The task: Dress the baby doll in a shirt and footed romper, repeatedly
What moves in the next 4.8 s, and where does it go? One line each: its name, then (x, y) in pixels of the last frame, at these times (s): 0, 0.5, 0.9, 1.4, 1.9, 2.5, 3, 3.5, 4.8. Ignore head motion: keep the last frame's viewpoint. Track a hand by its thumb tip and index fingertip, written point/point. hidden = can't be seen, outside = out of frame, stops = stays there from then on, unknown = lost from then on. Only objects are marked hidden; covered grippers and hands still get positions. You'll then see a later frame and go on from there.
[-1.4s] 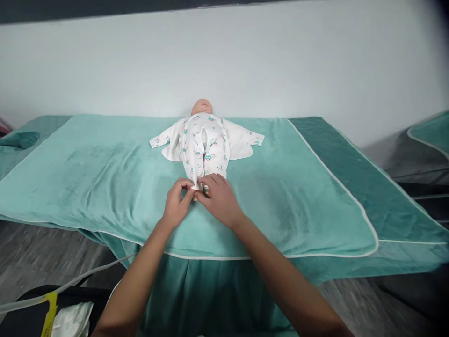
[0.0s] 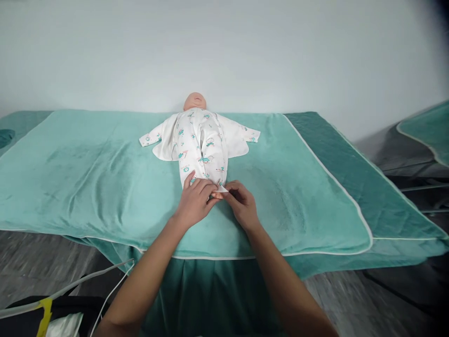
left hand: (220, 198)/(216, 192) (213, 199)/(210, 200) (197, 193)/(195, 193) (199, 203)/(200, 201) (182, 189)/(184, 189) (186, 159)/(189, 156) (192, 162)/(189, 159) (189, 157)/(186, 158) (164, 164)/(169, 163)
right hand: (223, 192)/(224, 195) (224, 199)/(227, 203) (229, 191)/(233, 204) (237, 172)/(238, 184) (231, 169)/(227, 166) (216, 156)/(212, 152) (214, 159)/(210, 158) (216, 159)/(214, 160) (238, 152)/(246, 150)

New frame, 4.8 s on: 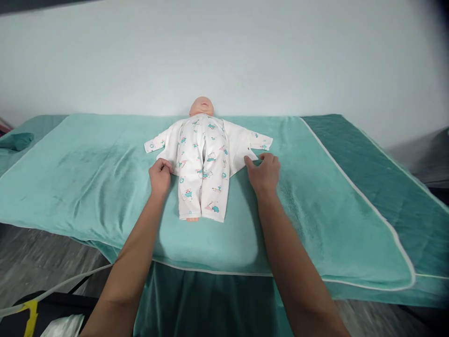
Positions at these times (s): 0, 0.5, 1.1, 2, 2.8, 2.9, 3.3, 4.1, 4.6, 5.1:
white printed baby pants: (203, 170) (203, 170) (203, 170) (203, 170) (201, 185) (201, 185) (202, 187) (202, 183) (202, 186) (203, 191)
white printed baby shirt: (234, 143) (235, 144) (233, 144) (214, 136) (212, 141) (212, 141) (212, 143) (211, 143) (211, 142) (210, 137)
left hand: (167, 171)/(171, 170) (164, 167)/(168, 164) (164, 162)/(161, 158) (167, 161)/(165, 154) (165, 165)/(169, 154) (165, 164)/(169, 154) (165, 165)/(170, 154) (165, 164)/(170, 154) (165, 164)/(170, 155) (172, 161)/(173, 154)
right hand: (246, 159)/(256, 157) (263, 157)/(270, 151) (254, 155)/(260, 147) (222, 155)/(220, 143) (211, 222)/(219, 215) (214, 219)/(220, 220) (226, 225)/(231, 230) (191, 216)/(194, 221) (197, 222)/(187, 224) (207, 160)/(204, 152)

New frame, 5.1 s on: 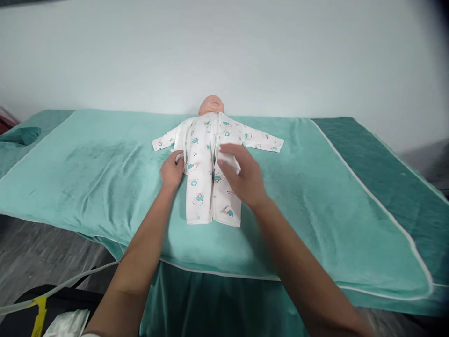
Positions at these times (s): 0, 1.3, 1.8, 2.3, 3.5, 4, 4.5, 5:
white printed baby shirt: (221, 136) (208, 134) (210, 141) stops
left hand: (180, 159)/(181, 152) (201, 158)/(210, 154) (192, 142)/(196, 139) (211, 113)/(213, 116) (215, 111)/(216, 112) (215, 110)/(213, 112) (213, 114)/(214, 111) (210, 118)/(212, 117)
right hand: (222, 159)/(219, 151) (210, 125)/(207, 121) (212, 130)/(206, 127) (222, 118)/(224, 117) (219, 110)/(219, 114) (215, 114)/(214, 116) (214, 120)/(212, 120) (214, 132)/(213, 123)

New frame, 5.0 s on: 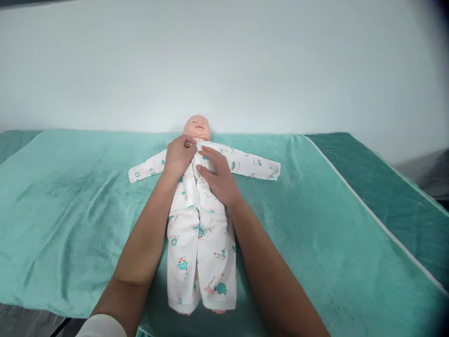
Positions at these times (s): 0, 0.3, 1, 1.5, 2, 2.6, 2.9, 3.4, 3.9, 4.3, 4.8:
left hand: (194, 147)/(196, 145) (192, 146)/(196, 143) (191, 158)/(195, 156) (197, 160)/(196, 162) (199, 161)/(196, 160) (198, 163)/(195, 162) (199, 176)/(197, 179) (200, 180)/(197, 181) (203, 182)/(199, 183) (203, 182)/(195, 184) (201, 184)/(195, 181)
right hand: (199, 167)/(197, 155) (202, 173)/(202, 160) (201, 164)/(202, 165) (202, 159)/(202, 161) (199, 165)/(199, 161) (196, 175)/(196, 162) (201, 182)/(209, 188) (196, 171)/(209, 187) (201, 173)/(207, 191) (201, 174)/(204, 190) (197, 189)/(200, 181)

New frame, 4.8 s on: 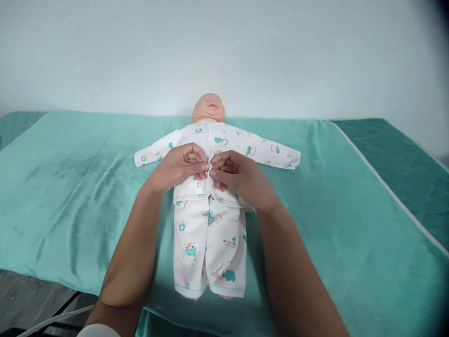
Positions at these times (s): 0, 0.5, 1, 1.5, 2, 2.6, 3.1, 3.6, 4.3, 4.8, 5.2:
left hand: (214, 167)/(206, 164) (213, 167)/(207, 161) (205, 162)/(207, 157) (206, 146)/(216, 136) (209, 137)/(215, 124) (208, 136)/(213, 124) (208, 135)/(213, 125) (206, 135)/(215, 127) (205, 136)/(213, 124) (206, 136)/(214, 125) (211, 155)/(213, 136)
right hand: (208, 173)/(211, 164) (205, 177)/(208, 166) (227, 151)/(229, 154) (216, 159)/(205, 155) (221, 158)/(212, 156) (210, 143)/(209, 129) (209, 134)/(207, 128) (214, 133)/(208, 129) (213, 134)/(208, 126) (214, 133)/(207, 127) (210, 142)/(209, 127)

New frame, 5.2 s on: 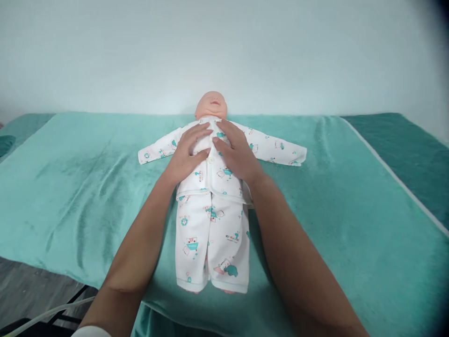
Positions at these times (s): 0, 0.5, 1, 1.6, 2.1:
left hand: (213, 150)/(215, 131) (211, 148)/(215, 136) (201, 146)/(206, 155) (205, 143)/(213, 134) (202, 142)/(212, 138)
right hand: (213, 138)/(212, 123) (214, 163)/(217, 137) (213, 166)/(216, 139) (214, 160)/(210, 151) (214, 158)/(211, 143)

